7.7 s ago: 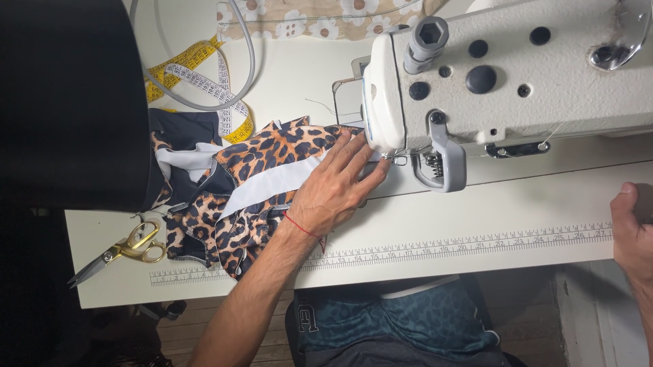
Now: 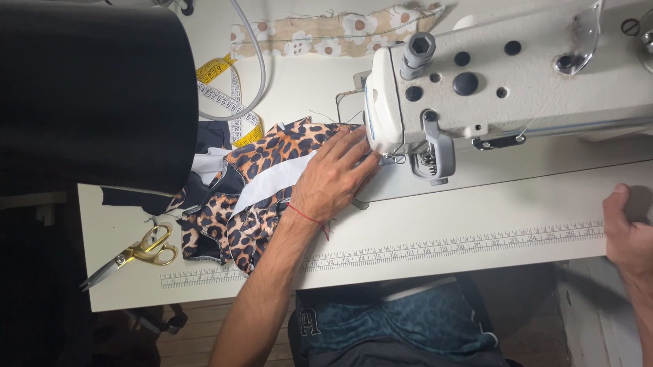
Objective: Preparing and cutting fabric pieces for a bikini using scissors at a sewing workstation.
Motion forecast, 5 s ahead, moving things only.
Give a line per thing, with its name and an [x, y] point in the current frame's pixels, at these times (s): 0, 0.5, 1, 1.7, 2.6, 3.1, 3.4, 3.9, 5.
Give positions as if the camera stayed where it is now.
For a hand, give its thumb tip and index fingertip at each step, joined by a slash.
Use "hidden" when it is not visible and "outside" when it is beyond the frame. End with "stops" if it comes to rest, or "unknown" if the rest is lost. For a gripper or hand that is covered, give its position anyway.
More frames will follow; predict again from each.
gold-handled scissors: [131, 255] [131, 255] [131, 255] [107, 279] [379, 226] [383, 211] [424, 241] [388, 273] [347, 271]
leopard-print fabric strip with white backing: [294, 173] [288, 175] [273, 191] [251, 203] [261, 196] [257, 197] [248, 215] [255, 211] [261, 218]
left hand: [367, 162]/[377, 153] [361, 140]/[362, 135] [350, 139]/[345, 138] [331, 154]/[322, 129] [337, 179]/[332, 153] [337, 184]/[328, 135] [339, 203]/[345, 180] [299, 203]/[308, 200] [302, 218]/[302, 219]
right hand: [621, 187]/[634, 231] [592, 213]/[631, 195] [230, 331]/[221, 324] [119, 280]/[108, 275] [405, 249]/[384, 266] [393, 236]/[394, 239] [433, 292]/[436, 272] [414, 297]/[409, 306] [374, 292]/[372, 305]

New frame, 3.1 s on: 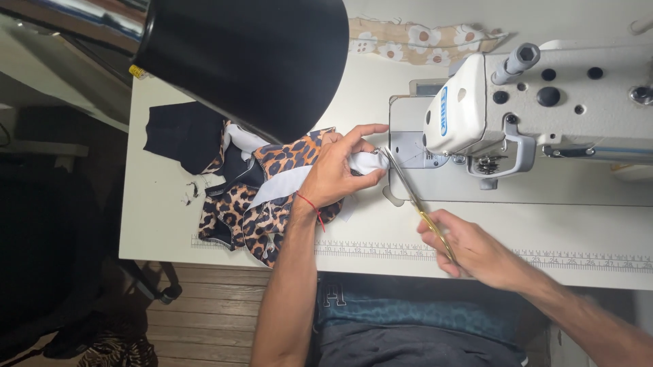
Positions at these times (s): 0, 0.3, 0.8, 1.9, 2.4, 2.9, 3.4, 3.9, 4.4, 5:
gold-handled scissors: [420, 210] [454, 244] [423, 264] [383, 256] [375, 248] [494, 266] [545, 186] [559, 184] stops
leopard-print fabric strip with white backing: [309, 175] [307, 187] [300, 189] [305, 196] [308, 198] [294, 200] [316, 209] [350, 236] [399, 250] [402, 257]
left hand: [382, 177]/[384, 131] [388, 193]/[399, 173] [341, 190]/[349, 189] [343, 203]/[341, 205] [344, 209]/[343, 209] [373, 136]/[394, 113] [321, 209]/[310, 205] [407, 260]/[405, 279] [398, 235]/[394, 239] [391, 281]/[367, 252]
right hand: [425, 235]/[422, 240] [454, 295]/[457, 277] [442, 292]/[430, 303] [401, 283]/[392, 298] [387, 272]/[381, 285] [499, 305]/[490, 275] [547, 224]/[551, 201] [375, 236]/[367, 220] [423, 252]/[405, 235] [437, 260]/[436, 248]

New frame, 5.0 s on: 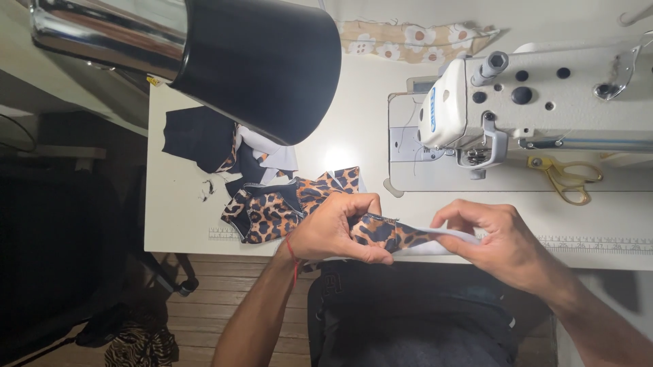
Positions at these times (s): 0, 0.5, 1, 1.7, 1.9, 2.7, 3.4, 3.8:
leopard-print fabric strip with white backing: [398, 236] [397, 241] [413, 244] [444, 209] [447, 211] [369, 227] [382, 235] [382, 236]
left hand: [390, 260]/[368, 235] [373, 267]/[347, 230] [357, 237]/[326, 224] [343, 207]/[334, 189] [338, 207]/[334, 193] [374, 239]/[371, 218] [391, 246]/[388, 226] [388, 241]/[387, 218]
right hand: [434, 242]/[433, 231] [465, 251]/[450, 215] [549, 290]/[539, 249] [572, 202]/[562, 202] [579, 194]/[599, 224] [389, 232]/[387, 220] [398, 239]/[393, 218] [398, 240]/[395, 225]

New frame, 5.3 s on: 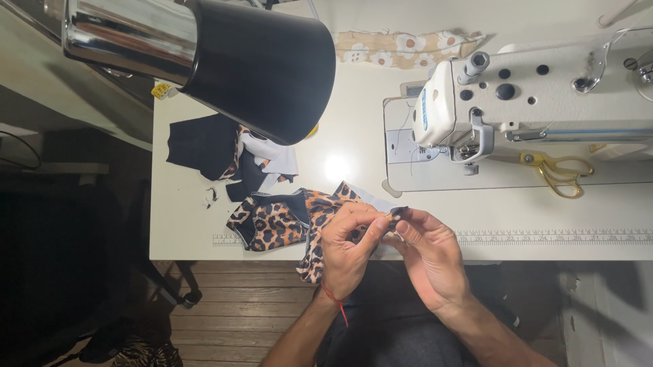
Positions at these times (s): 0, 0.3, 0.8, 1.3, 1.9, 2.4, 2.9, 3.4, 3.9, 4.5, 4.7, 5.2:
leopard-print fabric strip with white backing: [390, 218] [391, 221] [392, 223] [390, 229] [391, 230] [391, 231] [388, 226] [389, 225] [391, 222] [392, 227] [392, 232] [389, 235]
left hand: [383, 220]/[388, 219] [381, 220]/[383, 218] [385, 220]/[384, 221] [393, 238]/[382, 214] [382, 238]/[382, 205] [395, 242]/[390, 226] [388, 231]/[386, 227] [385, 227]/[384, 223] [383, 227]/[384, 231] [383, 235]/[388, 235] [379, 245]/[386, 249] [380, 246]/[377, 248]
right hand: [400, 226]/[399, 215] [399, 228]/[409, 226] [401, 235]/[409, 219] [403, 240]/[405, 211] [399, 237]/[401, 229] [400, 233]/[405, 230] [397, 225]/[395, 222] [398, 224]/[398, 220] [400, 215]/[400, 212] [399, 226]/[398, 224] [400, 235]/[399, 234] [407, 241]/[405, 232]

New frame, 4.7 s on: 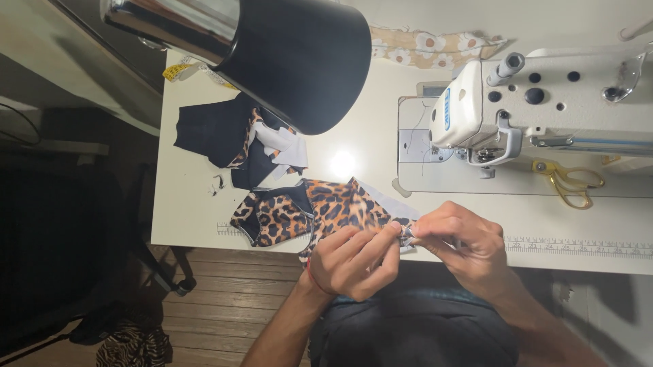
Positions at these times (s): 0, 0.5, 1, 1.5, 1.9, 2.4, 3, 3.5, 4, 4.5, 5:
leopard-print fabric strip with white backing: [405, 232] [402, 235] [407, 234] [398, 218] [397, 218] [398, 216] [399, 217] [403, 215] [398, 218] [394, 232] [394, 244]
left hand: [394, 244]/[398, 248] [394, 245]/[390, 247] [408, 234]/[410, 225] [396, 212]/[392, 205] [386, 206]/[393, 204] [393, 211]/[396, 206] [392, 206]/[393, 210] [399, 206]/[399, 217] [393, 217]/[396, 219] [383, 235]/[388, 235] [391, 250]/[380, 248]
right hand: [413, 236]/[412, 235] [418, 242]/[416, 233] [419, 232]/[417, 231] [409, 227]/[429, 217] [400, 220]/[414, 212] [400, 216]/[410, 203] [398, 218]/[409, 200] [405, 213]/[419, 194] [401, 230]/[414, 197] [405, 229]/[392, 206] [403, 252]/[400, 244]

